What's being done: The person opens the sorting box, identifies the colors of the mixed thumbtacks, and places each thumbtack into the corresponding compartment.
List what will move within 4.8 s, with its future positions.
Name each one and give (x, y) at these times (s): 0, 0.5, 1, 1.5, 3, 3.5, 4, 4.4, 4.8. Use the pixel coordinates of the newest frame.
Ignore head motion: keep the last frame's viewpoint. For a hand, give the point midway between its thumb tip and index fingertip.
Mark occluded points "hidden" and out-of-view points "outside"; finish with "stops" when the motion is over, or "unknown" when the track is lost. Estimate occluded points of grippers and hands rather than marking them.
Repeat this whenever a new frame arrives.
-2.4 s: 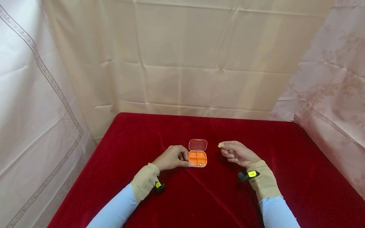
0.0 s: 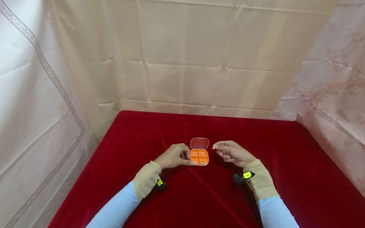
yellow thumbtack: (213, 148) (211, 148) (209, 149) (209, 149) (204, 152) stops
right hand: (215, 148) (213, 148) (211, 149) (210, 149) (206, 152) (205, 152) (204, 152) (202, 153) (206, 150)

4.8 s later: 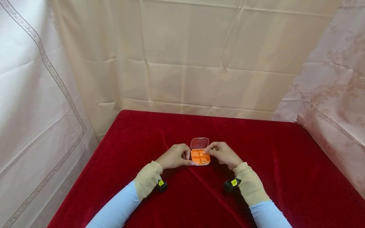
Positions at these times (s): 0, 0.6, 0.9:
right hand: (207, 150) (226, 149) (227, 150)

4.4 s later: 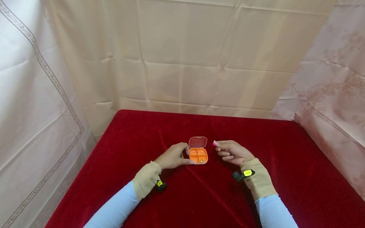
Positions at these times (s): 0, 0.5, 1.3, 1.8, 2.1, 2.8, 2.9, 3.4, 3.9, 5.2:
pink thumbtack: (214, 144) (214, 145) (211, 146) (209, 147) (208, 148) (206, 148) (205, 148) (204, 150) (202, 151) (198, 154)
right hand: (216, 145) (215, 145) (212, 147) (210, 148) (209, 149) (207, 150) (206, 150) (204, 151) (202, 152) (200, 155)

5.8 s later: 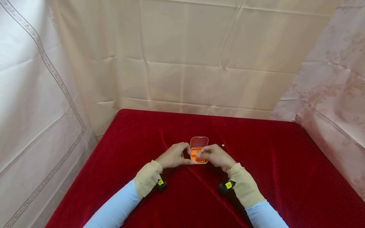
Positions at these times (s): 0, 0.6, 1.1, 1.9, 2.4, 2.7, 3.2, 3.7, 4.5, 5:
green thumbtack: (223, 145) (223, 145) (223, 146) (223, 140) (224, 138) (223, 140) (220, 141) (218, 142) (214, 145) (212, 146)
right hand: (199, 156) (220, 143) (224, 145) (226, 141) (226, 140) (226, 140) (222, 142) (220, 144) (215, 146) (213, 146)

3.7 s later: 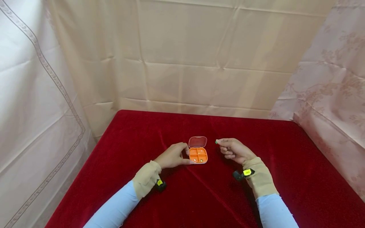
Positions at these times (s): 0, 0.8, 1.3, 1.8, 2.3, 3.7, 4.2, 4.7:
green thumbtack: (217, 142) (213, 145) (211, 146) (209, 146) (207, 147) (205, 149) (201, 150) (199, 151)
right hand: (218, 144) (214, 146) (212, 146) (210, 147) (209, 148) (207, 150) (203, 150) (200, 150)

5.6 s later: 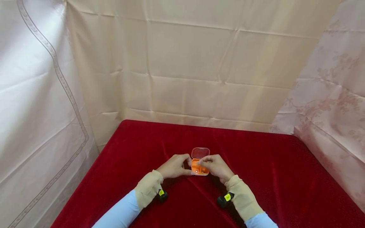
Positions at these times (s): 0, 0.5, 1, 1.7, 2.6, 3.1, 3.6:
orange compartment box with clear lid: (200, 165) (200, 165) (200, 165) (200, 167) (200, 167) (199, 167) (184, 159)
left hand: (193, 169) (193, 170) (193, 169) (193, 169) (198, 166) (196, 167) (184, 162)
right hand: (200, 163) (199, 163) (208, 153) (206, 160) (202, 168) (201, 168) (190, 158)

